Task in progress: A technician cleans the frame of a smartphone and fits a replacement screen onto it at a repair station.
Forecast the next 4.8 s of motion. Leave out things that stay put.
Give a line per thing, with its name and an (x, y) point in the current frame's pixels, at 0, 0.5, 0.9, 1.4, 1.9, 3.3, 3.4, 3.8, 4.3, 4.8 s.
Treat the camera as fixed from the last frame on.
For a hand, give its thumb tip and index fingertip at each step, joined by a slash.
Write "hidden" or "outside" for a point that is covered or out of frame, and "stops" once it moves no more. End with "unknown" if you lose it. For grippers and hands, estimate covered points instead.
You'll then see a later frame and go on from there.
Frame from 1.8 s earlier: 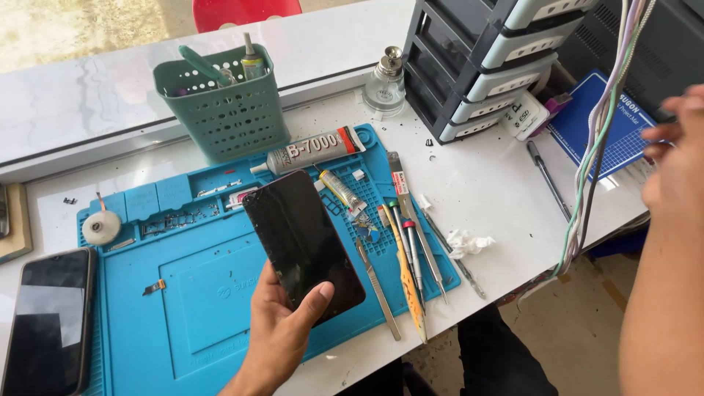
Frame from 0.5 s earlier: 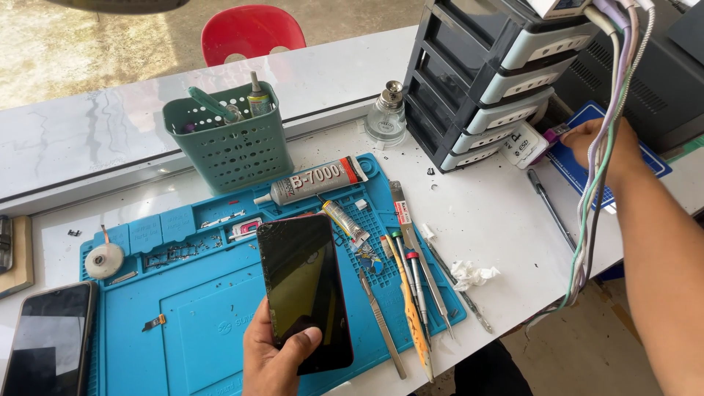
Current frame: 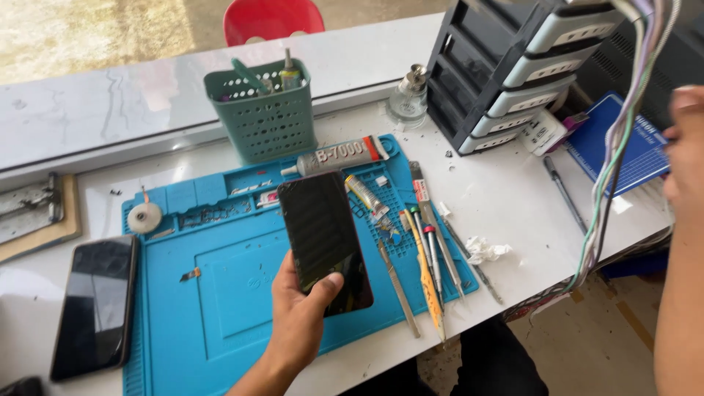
black smartphone with red frame: (324, 244) (310, 237) (314, 239) (315, 241) (315, 240) (318, 241) (318, 242) (320, 243) (331, 249) (330, 249)
left hand: (336, 273)/(324, 239) (343, 270)/(319, 238) (347, 272)/(324, 246) (346, 271)/(326, 245) (345, 270)/(326, 247) (348, 271)/(327, 243) (349, 270)/(327, 243) (349, 271)/(329, 245) (354, 276)/(338, 253) (350, 274)/(337, 256)
right hand: (668, 101)/(668, 100) (394, 262)/(391, 238) (377, 282)/(372, 280) (371, 282)/(366, 276) (371, 280)/(367, 277) (368, 281)/(362, 272) (368, 281)/(362, 272) (365, 285)/(364, 276) (365, 282)/(364, 268) (363, 301)/(361, 270)

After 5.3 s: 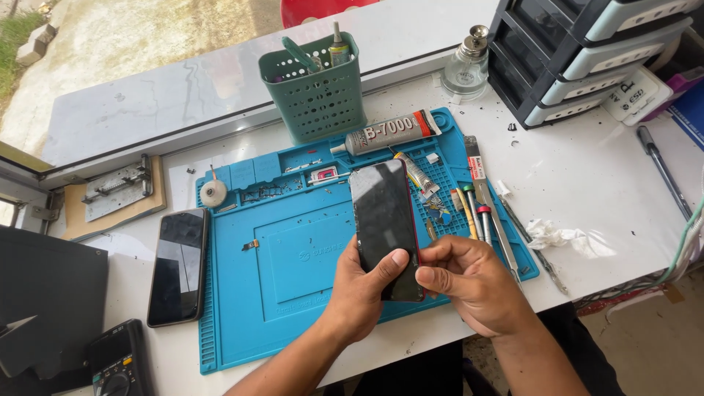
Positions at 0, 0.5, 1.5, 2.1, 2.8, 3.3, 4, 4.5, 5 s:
black smartphone with red frame: (387, 231) (396, 236) (385, 230) (369, 249) (370, 251) (371, 254) (373, 253) (370, 241) (369, 237)
left hand: (403, 252)/(395, 238) (399, 248)/(402, 253) (394, 255)/(389, 234) (382, 246)/(374, 229) (385, 247)/(374, 231) (387, 249)/(376, 232) (387, 246)/(377, 231) (385, 238)/(376, 221) (321, 230)/(339, 214)
right hand: (421, 274)/(424, 263) (412, 275)/(419, 270) (412, 291)/(410, 262) (674, 207)/(681, 197) (676, 62)/(683, 71) (690, 73)/(701, 75) (701, 85)/(696, 97) unknown

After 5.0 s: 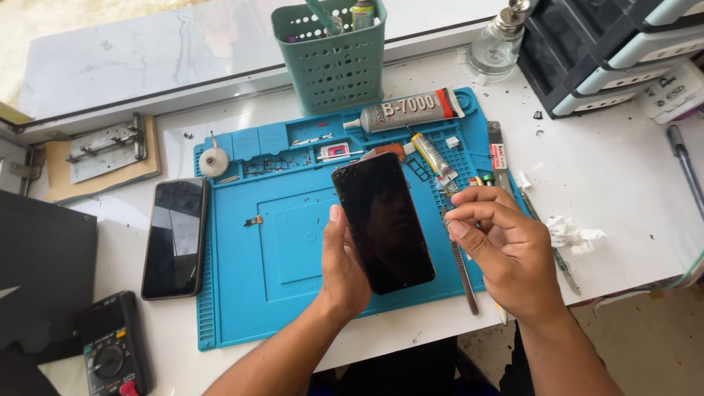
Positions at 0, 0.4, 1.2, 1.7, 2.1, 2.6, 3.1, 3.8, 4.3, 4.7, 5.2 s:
black smartphone with red frame: (383, 223) (388, 226) (396, 230) (396, 230) (397, 231) (396, 230) (399, 230) (400, 234) stops
left hand: (335, 214)/(350, 196) (337, 224)/(367, 204) (377, 212)/(400, 221) (377, 214)/(399, 221) (375, 216)/(395, 220) (376, 215)/(395, 221) (382, 213)/(399, 223) (402, 226)/(405, 216) (402, 215)/(405, 225) (421, 223)/(413, 229) (416, 218)/(416, 229)
right hand: (454, 228)/(449, 222) (443, 234)/(436, 226) (439, 239)/(435, 230) (436, 239)/(432, 231) (437, 241)/(432, 232) (440, 244)/(433, 234) (438, 247)/(434, 236) (432, 242)/(430, 236) (432, 263)/(429, 237) (435, 251)/(432, 247) (442, 248)/(433, 250)

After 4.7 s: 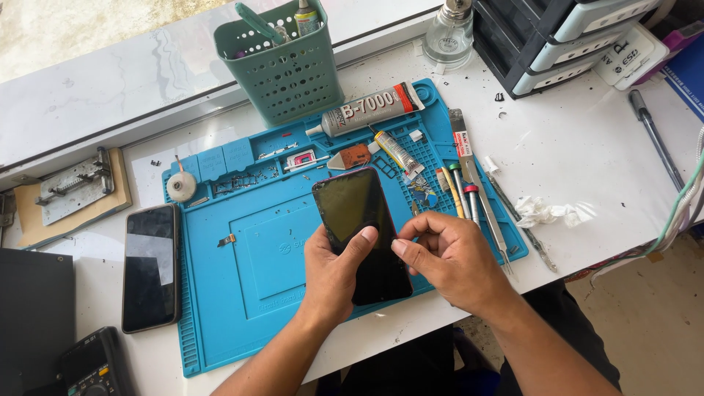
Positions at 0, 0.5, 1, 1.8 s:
black smartphone with red frame: (362, 235) (362, 236) (362, 240) (365, 253)
left hand: (376, 221)/(372, 227) (370, 217)/(374, 227) (376, 221)/(373, 229) (375, 211)/(382, 245)
right hand: (397, 246)/(397, 243) (403, 243)/(397, 246) (400, 249)/(398, 258) (388, 253)/(377, 247)

